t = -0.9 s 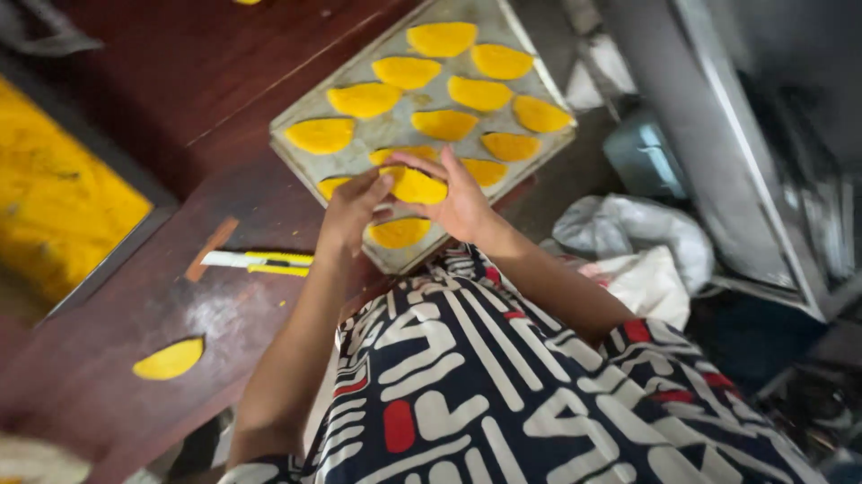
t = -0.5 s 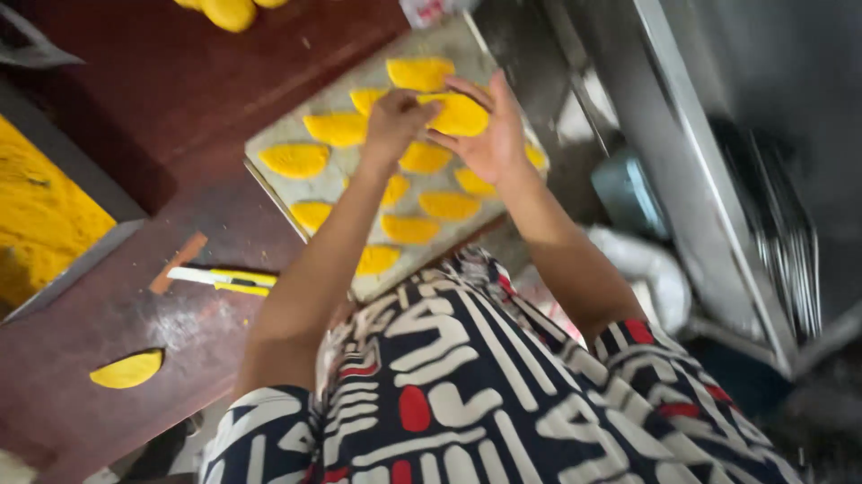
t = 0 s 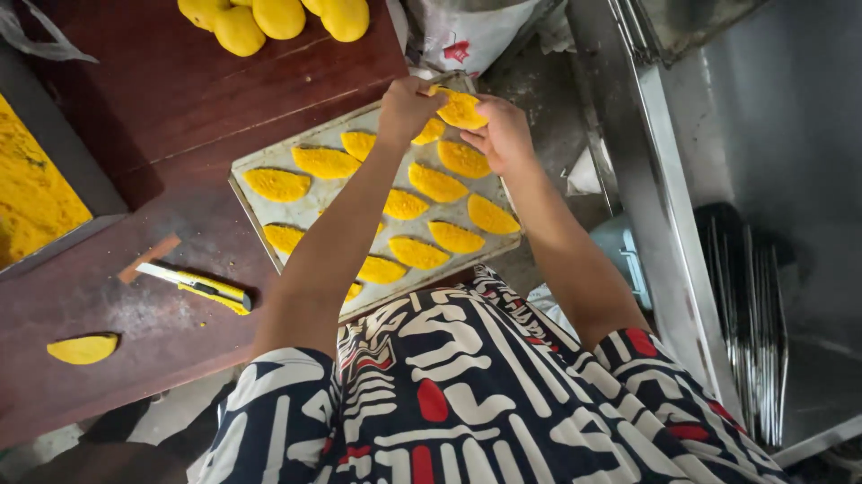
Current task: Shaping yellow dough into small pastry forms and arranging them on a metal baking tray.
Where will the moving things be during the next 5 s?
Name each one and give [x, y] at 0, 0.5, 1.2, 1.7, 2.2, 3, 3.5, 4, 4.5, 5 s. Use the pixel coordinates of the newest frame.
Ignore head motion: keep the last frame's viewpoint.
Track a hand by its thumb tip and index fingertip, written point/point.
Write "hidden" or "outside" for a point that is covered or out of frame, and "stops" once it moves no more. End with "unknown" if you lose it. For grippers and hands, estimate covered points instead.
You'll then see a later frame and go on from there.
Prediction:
yellow half-moon pastry: [427, 130] [427, 130] [427, 130] [427, 130] [427, 130] [427, 130] [416, 129] [405, 133] [380, 129] [380, 129]
left hand: [445, 98]/[434, 94] [443, 93]/[432, 89] [259, 161]/[257, 157] [305, 164]/[290, 155] [300, 160]/[287, 152] [340, 143]/[331, 135] [383, 126]/[369, 114] [379, 119]/[369, 111] [431, 101]/[425, 83] [442, 95]/[436, 83]
right hand: [482, 105]/[472, 95] [475, 109]/[481, 106] [367, 180]/[373, 169] [339, 175]/[349, 171] [350, 177]/[357, 174] [384, 158]/[394, 154] [430, 135]/[439, 134] [421, 132]/[431, 129] [476, 120]/[483, 112] [471, 119]/[479, 116]

